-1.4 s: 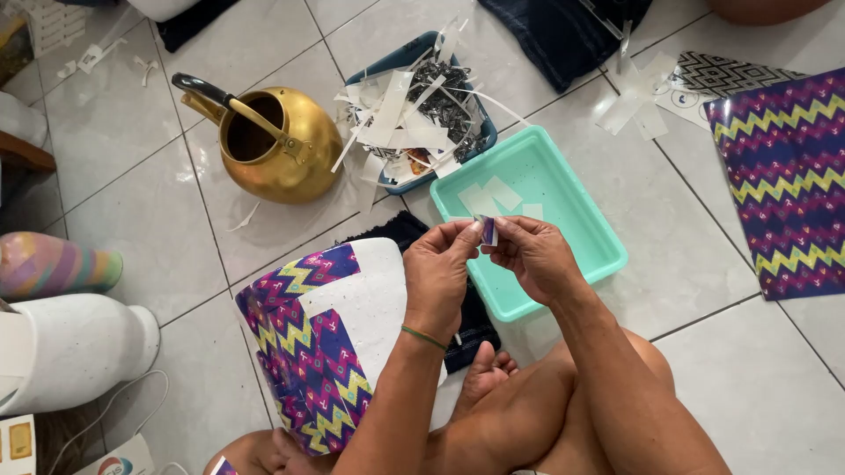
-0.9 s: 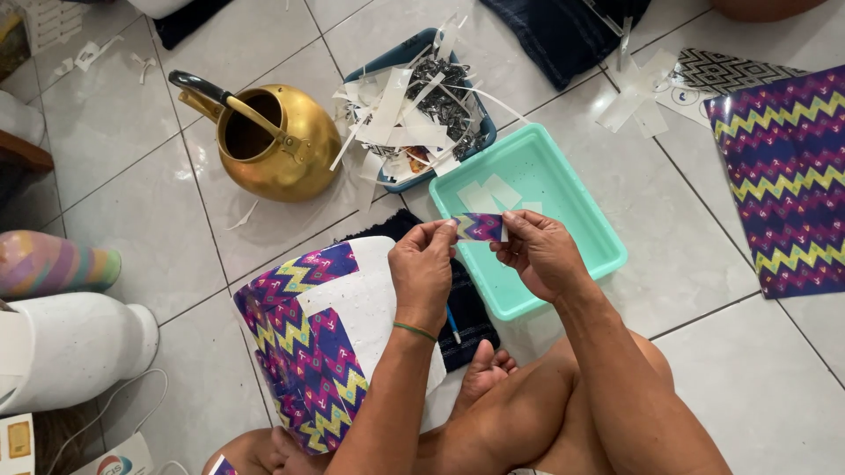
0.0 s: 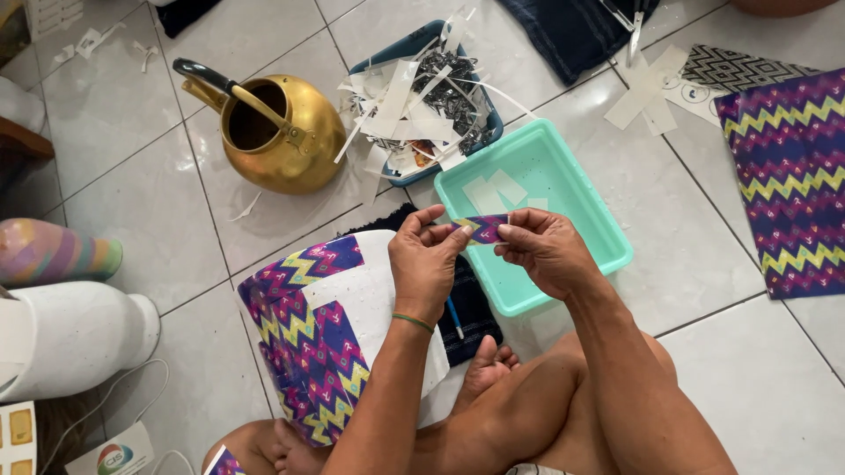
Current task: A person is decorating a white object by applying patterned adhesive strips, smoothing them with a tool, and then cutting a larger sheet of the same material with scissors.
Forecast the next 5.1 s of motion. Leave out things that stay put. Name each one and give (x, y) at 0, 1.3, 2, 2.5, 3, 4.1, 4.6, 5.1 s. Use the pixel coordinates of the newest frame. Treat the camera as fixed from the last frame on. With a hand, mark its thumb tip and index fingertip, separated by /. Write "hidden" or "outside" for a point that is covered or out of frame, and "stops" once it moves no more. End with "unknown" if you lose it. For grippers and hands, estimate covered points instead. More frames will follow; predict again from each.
purple zigzag decal strip: (482, 230) (340, 294) (355, 292) (354, 292) (315, 299) stops
short white backing paper: (508, 224) (424, 258) (433, 264) (434, 267) (446, 264) (586, 246) stops
left hand: (472, 226)/(444, 207) (283, 325)/(238, 292) (313, 305)/(252, 275) (315, 301)/(253, 273) (294, 304)/(249, 277) (325, 299)/(224, 276) (317, 299)/(225, 278) (311, 299)/(224, 276)
right hand: (501, 228)/(501, 227) (400, 269)/(401, 264) (408, 270)/(410, 265) (408, 270)/(410, 266) (432, 263)/(439, 262) (362, 343)/(353, 281) (364, 341)/(353, 279) (369, 342)/(362, 280)

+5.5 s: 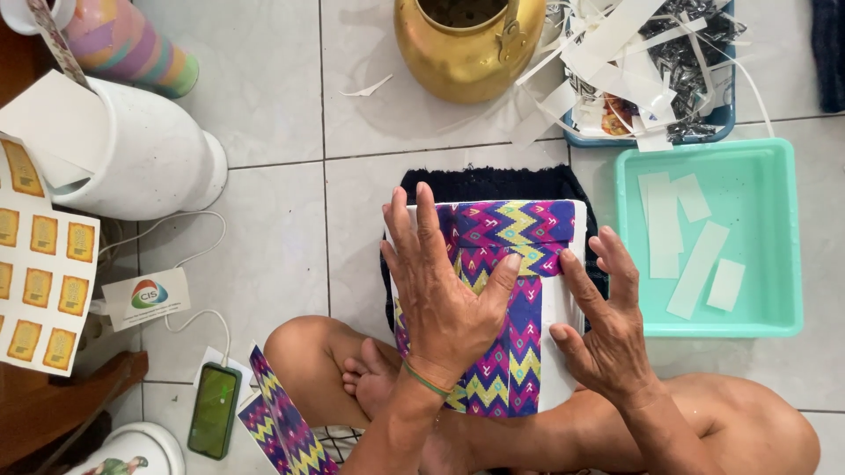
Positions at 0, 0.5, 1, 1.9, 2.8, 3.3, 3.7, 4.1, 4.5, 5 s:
left hand: (515, 257)/(420, 189) (513, 254)/(421, 187) (514, 258)/(423, 188) (508, 253)/(419, 188) (497, 281)/(389, 216) (524, 258)/(411, 194) (521, 256)/(412, 196) (515, 255)/(409, 198) (519, 257)/(414, 198) (515, 259)/(416, 197)
right hand: (557, 329)/(566, 257) (555, 328)/(565, 259) (562, 342)/(576, 265) (550, 339)/(566, 261) (548, 339)/(566, 259) (542, 316)/(553, 245) (539, 318)/(553, 246) (550, 324)/(560, 251) (553, 318)/(560, 250) (546, 319)/(557, 251)

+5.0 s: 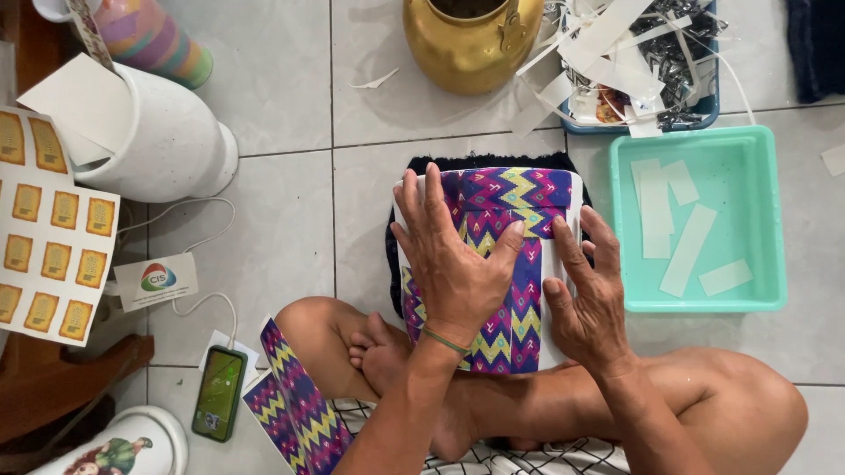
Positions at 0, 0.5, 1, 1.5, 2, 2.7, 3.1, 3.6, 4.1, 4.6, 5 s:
purple zigzag decal strip: (520, 222) (517, 222) (518, 220) (523, 219) (523, 219) (523, 219) (523, 219) (545, 219) (562, 256) (562, 274) (564, 279)
left hand: (521, 222)/(429, 165) (518, 221)/(429, 166) (512, 218)/(428, 167) (367, 286)/(278, 223) (247, 418)/(196, 400) (275, 396)/(227, 372) (308, 394)/(266, 365) (331, 392)/(298, 361) (354, 384)/(322, 352) (434, 413)/(411, 375) (478, 428)/(466, 393)
right hand: (549, 282)/(559, 220) (545, 283)/(555, 221) (546, 280)/(559, 218) (651, 283)/(655, 245) (645, 287)/(648, 260) (643, 283)/(641, 260) (583, 290)/(590, 236) (566, 297)/(572, 232) (557, 334)/(573, 274) (605, 311)/(593, 279) (568, 321)/(581, 310)

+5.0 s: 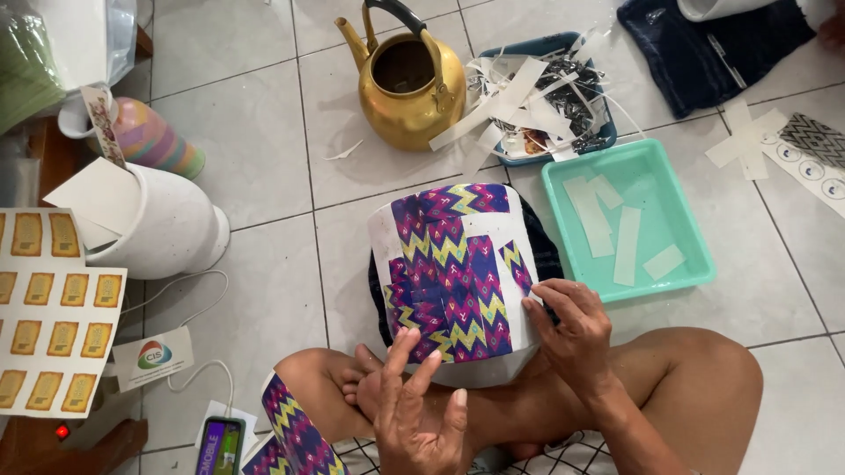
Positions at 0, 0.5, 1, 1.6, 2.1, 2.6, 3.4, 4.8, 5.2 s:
purple zigzag decal strip: (516, 268) (518, 264) (534, 295) (527, 358) (521, 361) (501, 369) (491, 382) (473, 237) (481, 241)
left hand: (458, 388)/(442, 356) (465, 388)/(448, 350) (540, 357)/(517, 321) (528, 366)/(522, 346) (507, 359)/(529, 346) (492, 346)/(517, 346) (468, 335)/(504, 344) (418, 321)/(422, 304) (440, 262)/(425, 241)
right hand: (527, 302)/(536, 291) (538, 290)/(543, 289) (554, 308)/(564, 315) (541, 427)/(530, 392) (543, 350)/(537, 300) (514, 362)/(514, 340) (526, 387)/(509, 372) (501, 226)/(499, 240) (508, 229)/(507, 233)

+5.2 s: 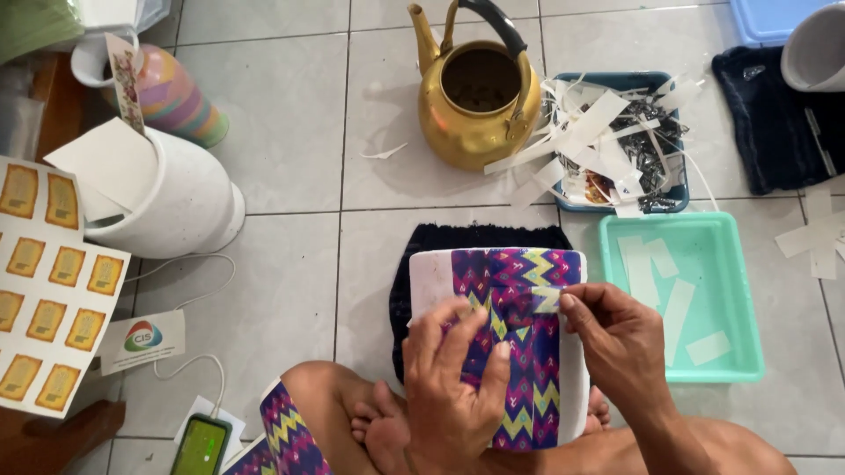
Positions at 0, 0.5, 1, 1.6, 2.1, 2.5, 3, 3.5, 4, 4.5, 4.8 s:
left hand: (499, 342)/(484, 312) (461, 297)/(446, 264) (506, 314)/(491, 274) (549, 359)/(526, 289) (550, 363)/(522, 283) (551, 365)/(530, 287) stops
right hand: (565, 298)/(561, 300) (554, 309)/(554, 303) (581, 297)/(574, 300) (567, 360)/(564, 293) (572, 360)/(565, 296) (573, 366)/(569, 299) (574, 362)/(571, 300) (576, 364)/(573, 302) (575, 360)/(573, 299) stops

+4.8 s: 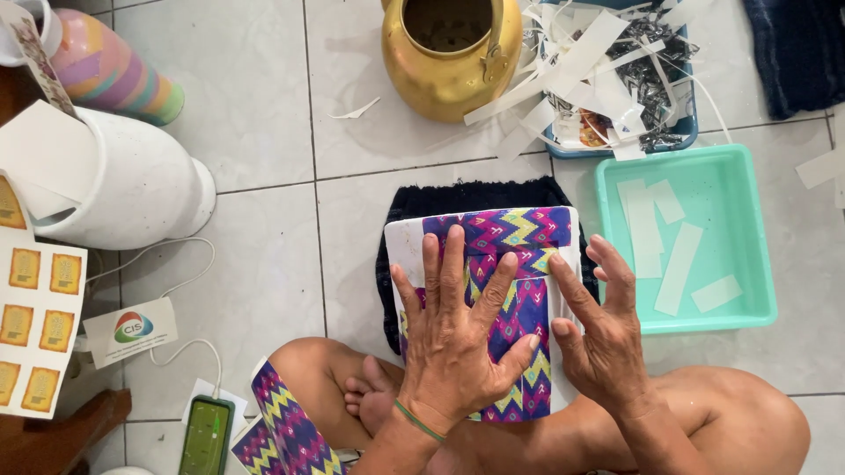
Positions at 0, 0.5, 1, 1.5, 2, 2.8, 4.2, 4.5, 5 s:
left hand: (536, 336)/(513, 255) (538, 337)/(515, 254) (517, 272)/(482, 197) (510, 293)/(504, 263) (536, 315)/(537, 297) (533, 312)/(533, 288) (331, 346)/(325, 329) (305, 386)/(297, 369) (359, 334)/(354, 311)
right hand: (559, 325)/(554, 263) (560, 323)/(557, 264) (566, 244)/(597, 199) (576, 295)/(576, 274) (544, 323)/(545, 288) (551, 330)/(553, 287) (640, 402)/(654, 413) (566, 287)/(564, 291) (645, 289)/(625, 273)

